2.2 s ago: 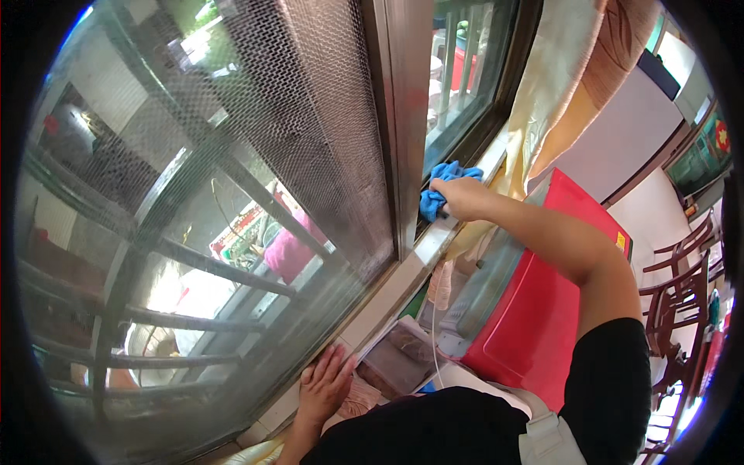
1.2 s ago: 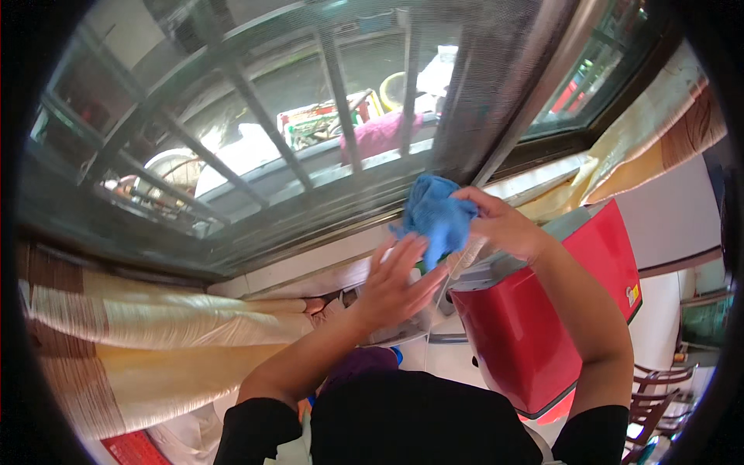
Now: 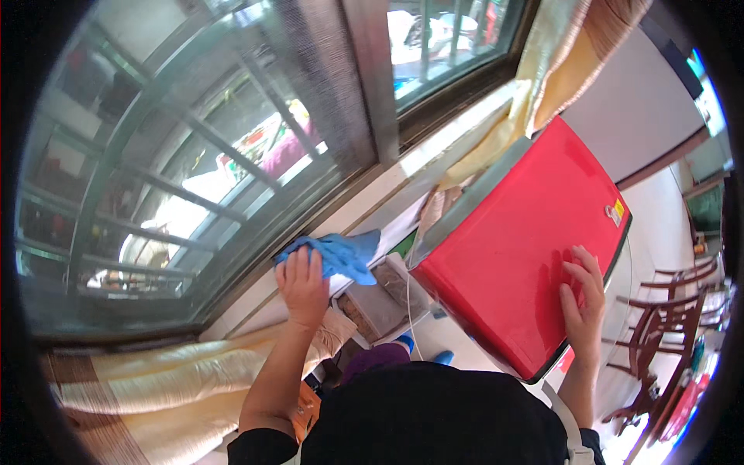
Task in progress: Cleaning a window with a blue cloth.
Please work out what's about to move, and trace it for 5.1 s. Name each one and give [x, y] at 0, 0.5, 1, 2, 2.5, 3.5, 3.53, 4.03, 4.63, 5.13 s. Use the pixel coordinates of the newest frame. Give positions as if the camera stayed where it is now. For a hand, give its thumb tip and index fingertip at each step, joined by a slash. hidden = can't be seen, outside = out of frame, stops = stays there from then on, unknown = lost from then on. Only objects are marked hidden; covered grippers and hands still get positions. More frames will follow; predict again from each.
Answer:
blue cloth: [335, 255] [436, 172] [376, 227] [491, 94] [512, 71] [452, 121] [450, 120] [453, 119] [493, 92] [513, 80]
left hand: [322, 271]/[313, 251] [425, 179]/[432, 159] [353, 230]/[356, 210] [486, 117]/[480, 101] [513, 85]/[511, 79] [428, 151]/[417, 141] [428, 151]/[416, 141] [438, 139]/[427, 137] [496, 99]/[490, 98] [511, 92]/[504, 89]
right hand: [568, 288]/[568, 268] [553, 290]/[557, 272] [553, 286]/[558, 267] [539, 300]/[548, 278] [535, 313]/[543, 287] [541, 291]/[547, 270] [540, 292]/[547, 270] [541, 298]/[546, 272] [540, 308]/[546, 278] [540, 314]/[546, 288]

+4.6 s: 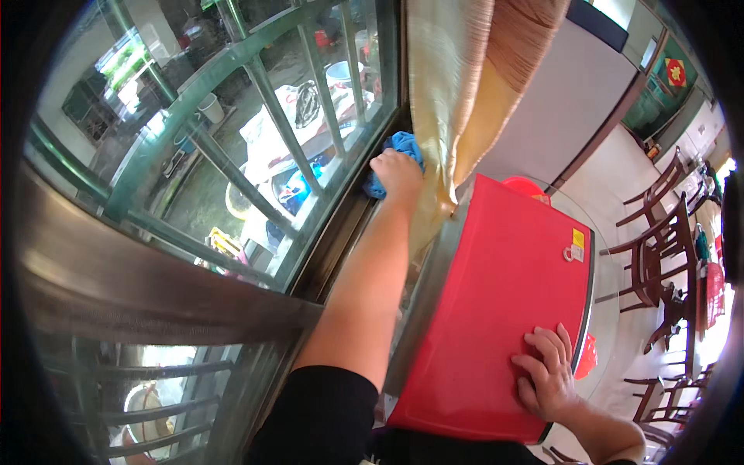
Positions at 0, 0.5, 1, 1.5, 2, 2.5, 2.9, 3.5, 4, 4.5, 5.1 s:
blue cloth: [399, 153] [415, 128] [383, 187] [346, 239] [358, 218] [366, 210] [352, 238] [411, 138] [417, 136] [380, 212] [373, 221]
left hand: [404, 161]/[398, 161] [417, 144]/[409, 143] [381, 221]/[359, 218] [335, 275]/[312, 266] [353, 238]/[332, 200] [379, 238]/[345, 217] [351, 263]/[324, 262] [420, 151]/[410, 134] [428, 151]/[414, 139] [381, 256]/[365, 233] [361, 269]/[355, 250]

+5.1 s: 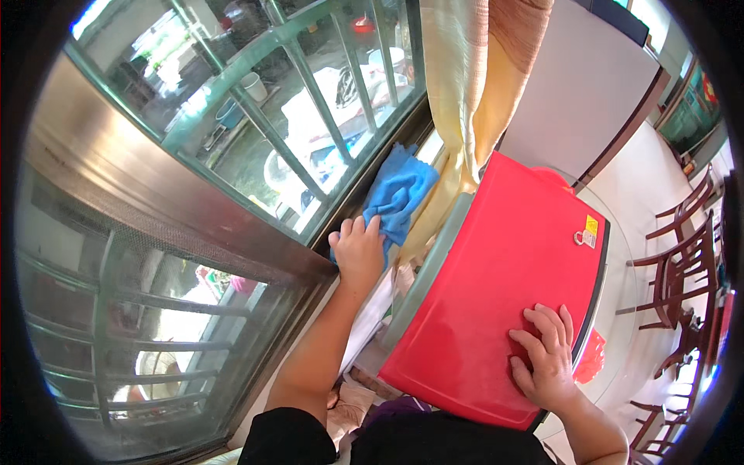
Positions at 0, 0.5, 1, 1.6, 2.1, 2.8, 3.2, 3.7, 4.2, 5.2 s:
blue cloth: [396, 193] [417, 160] [395, 201] [446, 120] [458, 112] [415, 91] [409, 107] [411, 101] [440, 74] [417, 149]
left hand: [381, 237]/[377, 218] [424, 185]/[410, 168] [398, 242]/[379, 219] [461, 142]/[447, 122] [467, 132]/[455, 111] [445, 84]/[442, 68] [438, 94]/[439, 79] [440, 100]/[440, 89] [440, 34]/[439, 26] [412, 175]/[404, 168]
right hand: [517, 362]/[517, 336] [524, 362]/[522, 336] [521, 363]/[520, 336] [518, 372]/[519, 345] [520, 364]/[519, 339] [520, 368]/[519, 342] [514, 377]/[516, 352] [514, 369]/[515, 343] [510, 377]/[514, 352] [521, 362]/[520, 334]

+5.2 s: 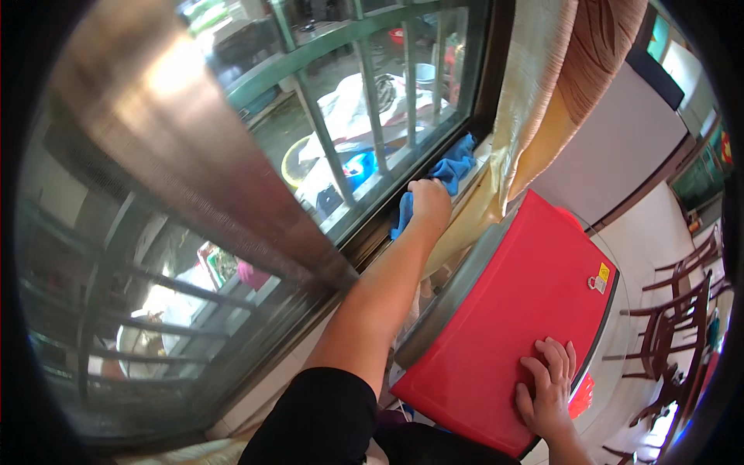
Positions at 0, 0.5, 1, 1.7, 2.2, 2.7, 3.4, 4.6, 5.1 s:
blue cloth: [448, 172] [415, 208] [424, 184] [383, 267] [278, 408] [218, 438] [214, 443] [245, 435] [251, 407]
sliding window panel with mesh screen: [145, 291] [145, 291] [145, 291] [145, 291] [145, 291] [113, 305] [113, 291] [179, 155] [231, 81]
left hand: [438, 197]/[431, 189] [397, 216]/[396, 213] [403, 196]/[403, 187] [364, 309]/[362, 306] [253, 426]/[252, 417] [189, 445]/[157, 441] [188, 445]/[154, 434] [216, 408]/[189, 384] [235, 376]/[235, 364]
right hand: [521, 392]/[526, 365] [521, 380]/[527, 357] [516, 380]/[522, 357] [531, 370]/[533, 346] [435, 320]/[433, 256] [299, 197]/[319, 153] [356, 154]/[367, 114] [466, 81]/[467, 70] [511, 52]/[526, 32]

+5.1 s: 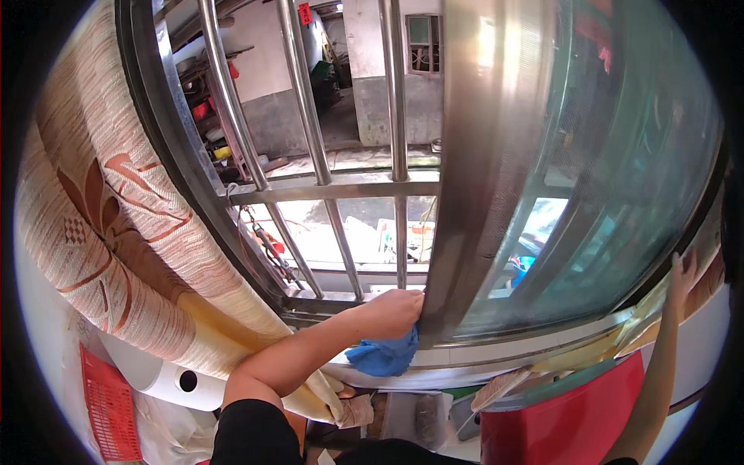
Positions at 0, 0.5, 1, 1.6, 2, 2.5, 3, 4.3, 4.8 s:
blue cloth: [384, 352] [432, 356] [385, 343] [368, 345] [371, 339] [406, 338] [425, 328] [310, 318] [448, 321]
sliding window panel with mesh screen: [581, 174] [651, 181] [632, 191] [544, 259] stops
cream and brown floral curtain: [128, 244] [128, 244] [128, 244] [128, 244] [128, 244] [128, 244] [172, 346] [165, 342] [182, 348]
left hand: [403, 323]/[410, 316] [471, 315]/[497, 274] [357, 331]/[376, 318] [327, 332]/[332, 325] [334, 330]/[339, 325] [389, 350]/[392, 319] [219, 304]/[190, 291] [213, 317]/[180, 304] [215, 310]/[183, 299]
right hand: [677, 255]/[691, 245] [506, 252]/[505, 227] [550, 232]/[544, 221] [596, 234]/[590, 226] [589, 244]/[578, 226] [410, 346]/[422, 305] [431, 355]/[425, 328] [293, 343]/[285, 320] [434, 344]/[436, 322]

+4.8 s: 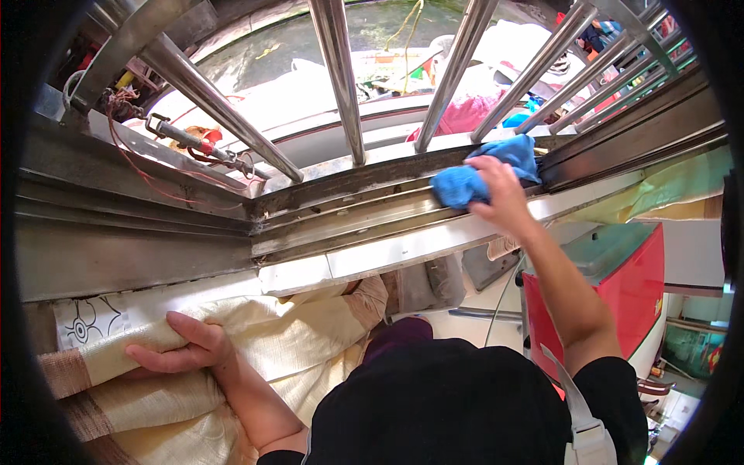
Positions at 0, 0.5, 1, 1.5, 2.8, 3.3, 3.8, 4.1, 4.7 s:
blue cloth: [482, 172] [420, 181] [411, 183] [288, 208] hidden hidden hidden hidden [273, 179]
cream and brown floral curtain: [174, 389] [177, 384] [150, 403] [119, 411] hidden hidden hidden hidden [94, 415]
left hand: [169, 312]/[125, 342] [169, 313]/[127, 337] [175, 316]/[132, 347] [189, 310]/[145, 341] [197, 301]/[164, 319] [204, 286]/[179, 295] [201, 291]/[170, 304] [203, 287]/[173, 298] [191, 301]/[155, 317]
right hand: [470, 204]/[467, 175] [421, 217]/[409, 187] [401, 218]/[394, 183] [288, 229]/[269, 218] unknown

